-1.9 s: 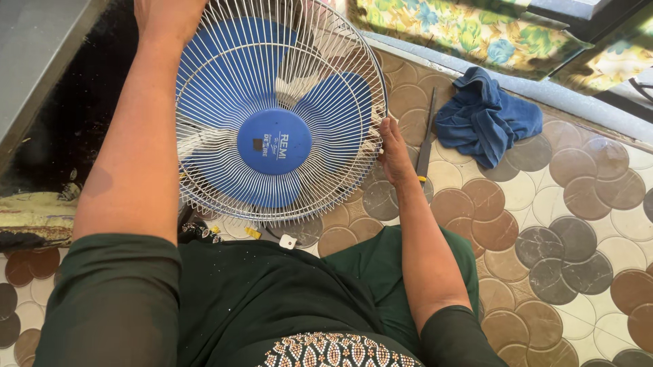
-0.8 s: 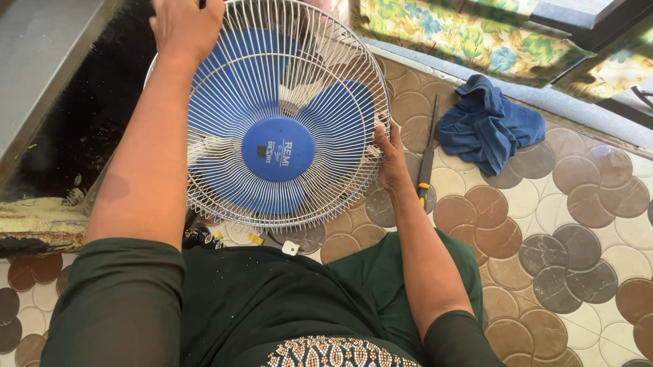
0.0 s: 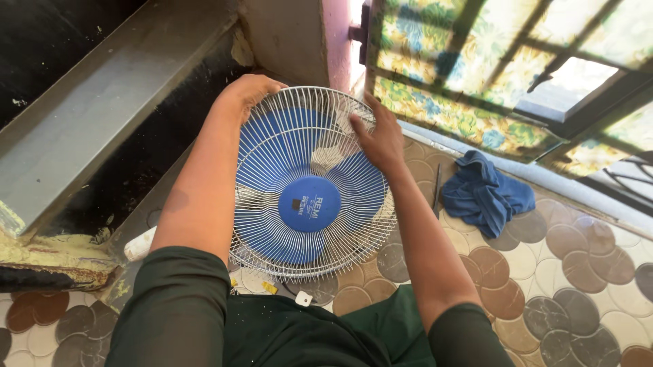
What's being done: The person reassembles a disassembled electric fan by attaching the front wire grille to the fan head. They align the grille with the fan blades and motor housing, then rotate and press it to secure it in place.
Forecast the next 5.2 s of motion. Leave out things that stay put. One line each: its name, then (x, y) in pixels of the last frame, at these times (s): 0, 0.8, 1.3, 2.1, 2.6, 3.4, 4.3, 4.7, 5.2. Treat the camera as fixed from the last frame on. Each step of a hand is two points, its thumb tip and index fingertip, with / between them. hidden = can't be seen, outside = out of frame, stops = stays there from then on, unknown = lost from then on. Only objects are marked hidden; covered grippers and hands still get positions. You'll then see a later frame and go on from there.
white wire front grille with blue badge: (309, 201) (314, 208) (308, 203) (305, 204) (300, 208) (319, 194) (335, 191) (341, 180) (357, 180)
electric fan with blue blades and white column: (304, 186) (305, 198) (295, 195) (283, 197) (272, 200) (292, 186) (294, 182) (323, 196) (341, 200)
left hand: (276, 89)/(289, 90) (289, 97)/(298, 85) (279, 83)/(281, 89) (217, 209)/(223, 192) (235, 243)/(241, 212) (263, 234)/(249, 211) (214, 210)/(228, 193) (220, 193)/(237, 188) (250, 200)/(245, 184)
right hand: (351, 120)/(369, 98) (290, 135)/(312, 103) (294, 193)/(316, 159) (201, 197)/(197, 162) (209, 174)/(220, 162) (298, 108)/(311, 85) (416, 162)/(410, 167) (425, 150)/(424, 165) (462, 185)/(464, 174)

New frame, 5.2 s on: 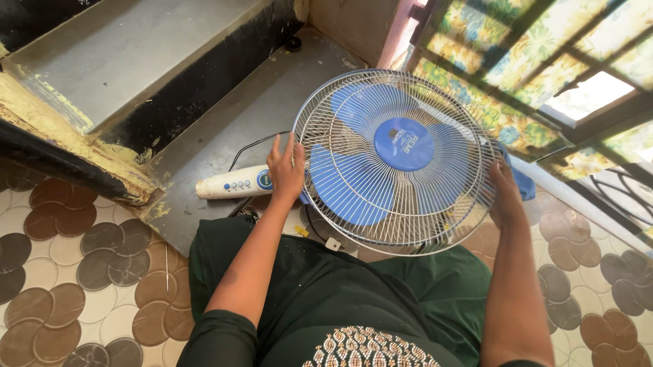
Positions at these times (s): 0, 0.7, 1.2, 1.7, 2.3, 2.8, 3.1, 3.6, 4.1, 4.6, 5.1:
white wire front grille with blue badge: (402, 147) (390, 149) (395, 145) (391, 145) (390, 136) (390, 136) (394, 137) (381, 141) (384, 141) (390, 136) (383, 137)
left hand: (301, 149)/(292, 136) (325, 143)/(322, 132) (310, 133)/(297, 125) (307, 131)/(301, 125) (324, 134)/(290, 127) (316, 131)/(298, 128) (300, 170)/(302, 178) (316, 207)/(307, 203) (315, 205)/(303, 198) (294, 162)/(288, 148) (300, 134)/(279, 137)
right hand: (494, 164)/(491, 158) (476, 166)/(471, 154) (483, 174)/(474, 161) (480, 179)/(488, 167) (471, 174)/(475, 165) (460, 150)/(480, 149) (365, 184)/(384, 155) (330, 245)/(329, 181) (323, 245)/(327, 186) (426, 153)/(458, 140) (477, 141)/(477, 149)

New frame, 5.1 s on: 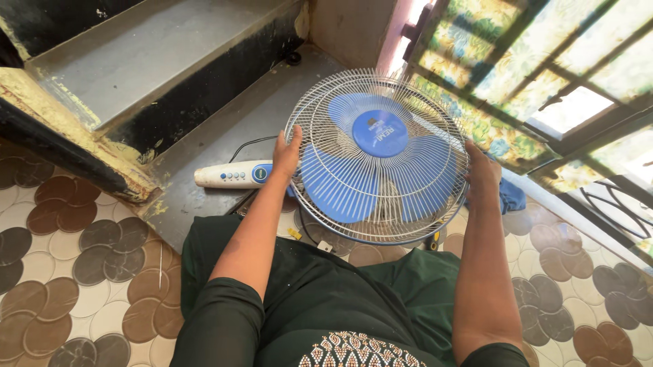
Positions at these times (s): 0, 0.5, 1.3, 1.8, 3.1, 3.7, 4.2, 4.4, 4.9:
left hand: (301, 128)/(282, 132) (309, 123)/(294, 123) (321, 143)/(293, 130) (295, 147)/(286, 146) (304, 141)/(281, 128) (290, 177)/(266, 165) (275, 156)/(271, 144) (272, 147)/(272, 136) (283, 144)/(280, 136)
right hand: (469, 143)/(470, 152) (464, 145)/(474, 151) (464, 145)/(475, 149) (459, 151)/(476, 152) (457, 136)/(455, 150) (444, 154)/(476, 145) (442, 157)/(457, 158) (436, 157)/(462, 166) (447, 156)/(471, 165)

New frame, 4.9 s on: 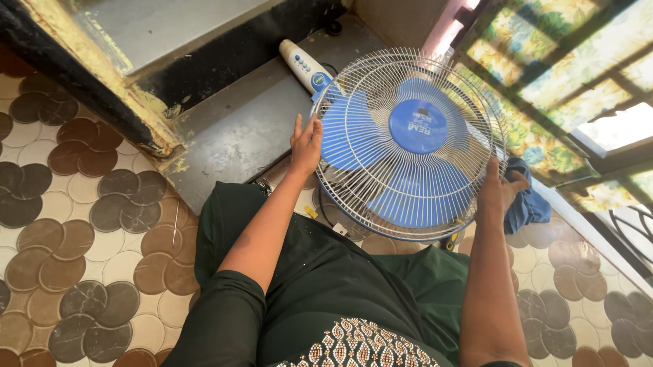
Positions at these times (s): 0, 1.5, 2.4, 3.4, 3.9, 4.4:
left hand: (319, 124)/(314, 114) (326, 128)/(308, 116) (334, 126)/(313, 112) (336, 133)/(309, 114) (334, 122)/(311, 115) (358, 82)/(336, 74)
right hand: (493, 161)/(514, 173) (486, 164)/(499, 169) (485, 166)/(503, 169) (482, 161)/(487, 165) (495, 157)/(508, 159) (509, 161)/(500, 153)

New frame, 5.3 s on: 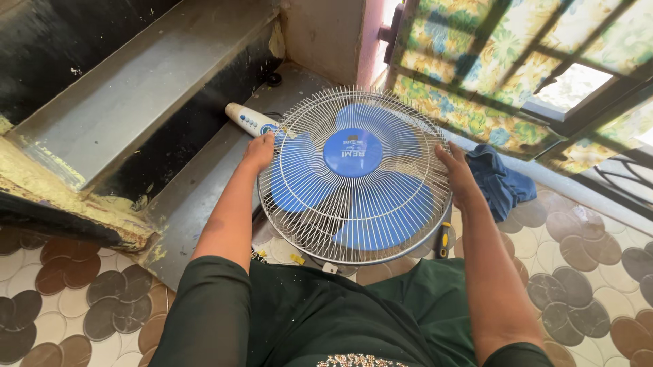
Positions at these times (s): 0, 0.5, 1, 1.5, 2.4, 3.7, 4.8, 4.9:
white wire front grille with blue badge: (353, 156) (351, 161) (355, 165) (351, 168) (357, 173) (338, 159) (287, 175) (287, 174)
electric fan with blue blades and white column: (349, 173) (346, 180) (348, 180) (348, 183) (352, 188) (337, 168) (317, 182) (317, 180)
left hand: (269, 134)/(270, 136) (280, 116)/(283, 124) (289, 113)/(282, 122) (290, 110)/(278, 122) (295, 106)/(296, 112) (414, 212)/(395, 170) (365, 211)/(317, 151) (364, 212)/(318, 152)
right hand: (439, 151)/(448, 146) (414, 137)/(433, 130) (419, 131)/(432, 131) (405, 113)/(425, 116) (382, 102)/(400, 106) (430, 138)/(422, 138) (386, 167)/(380, 148) (391, 162)/(380, 151)

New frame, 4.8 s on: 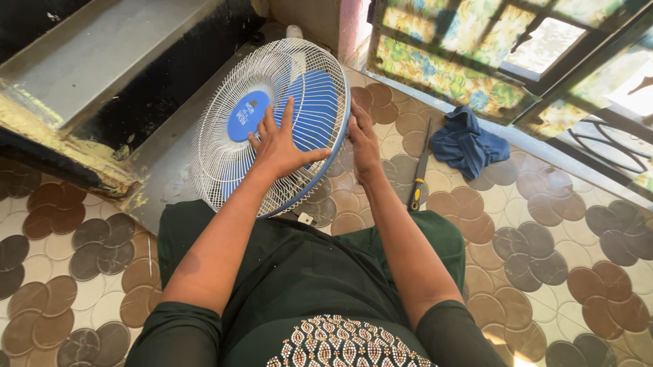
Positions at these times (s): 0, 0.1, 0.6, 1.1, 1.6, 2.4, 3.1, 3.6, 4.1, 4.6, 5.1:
white wire front grille with blue badge: (255, 119) (255, 118) (255, 121) (254, 116) (262, 125) (315, 115) (334, 119) (315, 120) (336, 125) (336, 114) (349, 105)
electric fan with blue blades and white column: (286, 128) (286, 127) (285, 129) (281, 128) (282, 137) (304, 134) (307, 135) (296, 132) (317, 136) (329, 133) (338, 126)
left hand: (329, 158)/(287, 98) (328, 159)/(288, 99) (325, 171)/(291, 107) (240, 84)/(217, 75) (200, 142)/(214, 150) (236, 113)/(238, 109) (278, 104)/(259, 103) (242, 89)/(262, 97) (266, 141)/(251, 123) (257, 148)/(245, 139) (268, 136)/(239, 129)
right hand: (353, 117)/(350, 100) (359, 113)/(351, 103) (324, 67)/(321, 81) (340, 64)/(324, 81) (318, 132)/(356, 102) (384, 130)/(391, 109) (290, 186)/(311, 125) (293, 226)/(291, 157) (359, 220)/(335, 157) (426, 122)/(425, 130) (438, 93)/(440, 110)

